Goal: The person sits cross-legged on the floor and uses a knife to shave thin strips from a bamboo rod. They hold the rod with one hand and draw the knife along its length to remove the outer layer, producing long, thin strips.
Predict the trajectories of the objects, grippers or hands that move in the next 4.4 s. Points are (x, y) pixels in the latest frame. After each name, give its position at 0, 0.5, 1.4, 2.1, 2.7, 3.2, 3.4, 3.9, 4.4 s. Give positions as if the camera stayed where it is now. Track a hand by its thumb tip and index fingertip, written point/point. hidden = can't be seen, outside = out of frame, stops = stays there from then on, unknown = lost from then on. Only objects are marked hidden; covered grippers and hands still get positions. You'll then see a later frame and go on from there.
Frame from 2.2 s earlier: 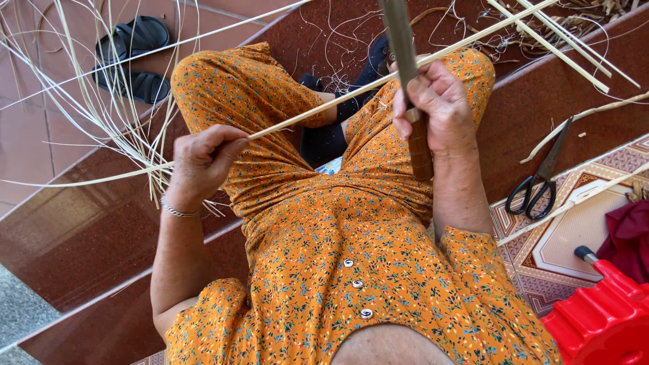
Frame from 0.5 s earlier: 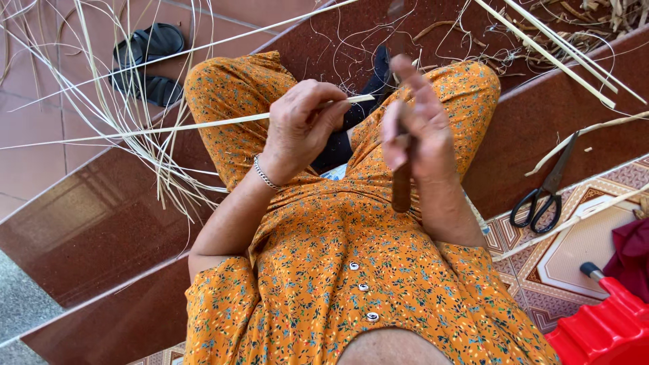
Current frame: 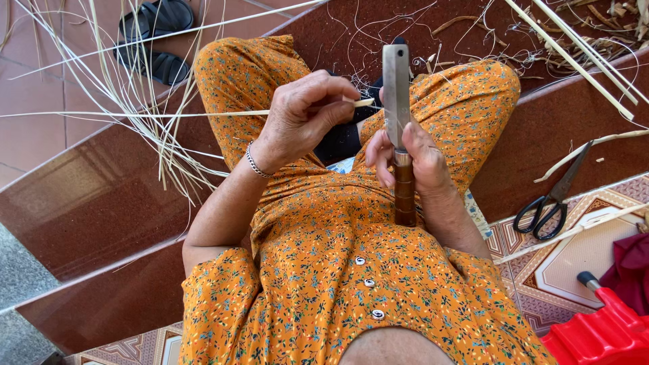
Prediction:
wooden-handled knife: (399, 127) (394, 143) (389, 160) (416, 153) (381, 152) (392, 150) (385, 149) (433, 150) (386, 152)
long bamboo strip: (193, 115) (195, 102) (200, 95) (219, 105) (240, 124) (264, 132) (268, 134) (343, 136) (345, 141)
left hand: (349, 108)/(352, 98) (353, 132)/(352, 121) (355, 149)/(354, 135) (343, 141)/(342, 125) (357, 153)/(358, 132) (350, 148)/(354, 136) (356, 150)/(363, 136) (336, 139)/(335, 124) (353, 154)/(353, 125)
right hand: (416, 126)/(386, 92) (417, 162)/(374, 119) (411, 173)/(372, 149) (431, 169)/(392, 125) (408, 169)/(372, 138) (407, 165)/(362, 130) (403, 166)/(360, 134) (458, 165)/(407, 130) (409, 167)/(369, 150)

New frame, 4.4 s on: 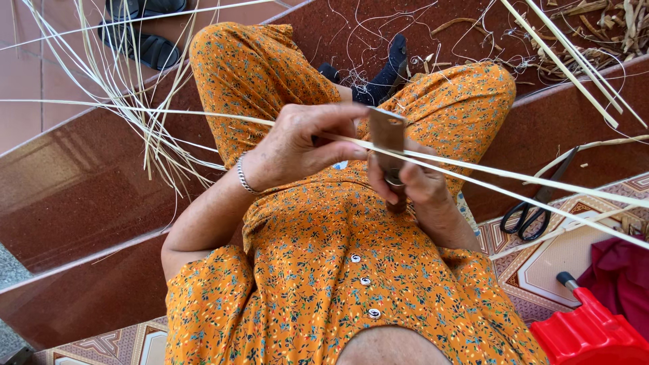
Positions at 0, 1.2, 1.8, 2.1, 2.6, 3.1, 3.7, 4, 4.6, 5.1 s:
wooden-handled knife: (389, 152) (428, 147) (437, 145) (384, 148) (432, 138) (395, 144) (364, 132) (428, 129) (429, 121) (387, 130)
long bamboo strip: (350, 140) (354, 134) (347, 133) (365, 144) (343, 130) (368, 135) (356, 133) (361, 124) (374, 116) (374, 124)
left hand: (357, 153)/(359, 123) (339, 139)/(341, 130) (332, 134)/(332, 124) (357, 147)/(357, 136) (323, 137)/(321, 129) (347, 155)/(346, 129) (337, 145)/(337, 124) (313, 129)/(310, 122) (313, 122)/(314, 114) (337, 128)/(338, 114)
right hand: (412, 168)/(371, 150) (443, 164)/(397, 120) (461, 158)/(412, 121) (408, 165)/(363, 131) (455, 155)/(400, 113) (420, 151)/(377, 128) (389, 141)/(350, 114) (453, 143)/(408, 103) (457, 130)/(406, 96) (414, 131)/(365, 106)

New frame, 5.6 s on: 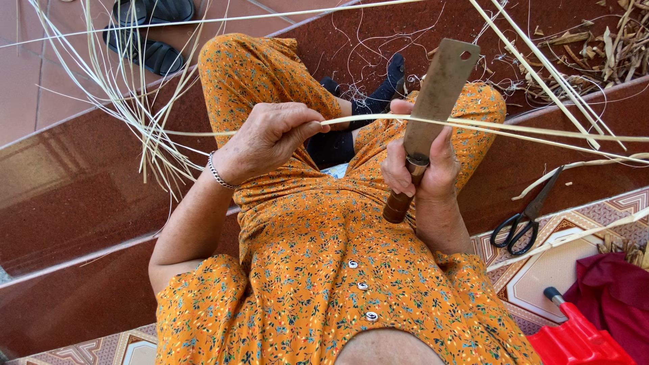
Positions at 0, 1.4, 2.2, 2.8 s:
wooden-handled knife: (428, 127) (370, 136) (350, 136) (301, 147)
long bamboo strip: (385, 117) (393, 134) (383, 130) (382, 66)
left hand: (318, 127)/(320, 125) (349, 138)/(351, 127) (331, 135)/(329, 129) (323, 96)/(314, 87)
right hand: (457, 132)/(396, 104) (392, 142)/(352, 122) (375, 135)/(331, 116) (287, 102)/(282, 139)

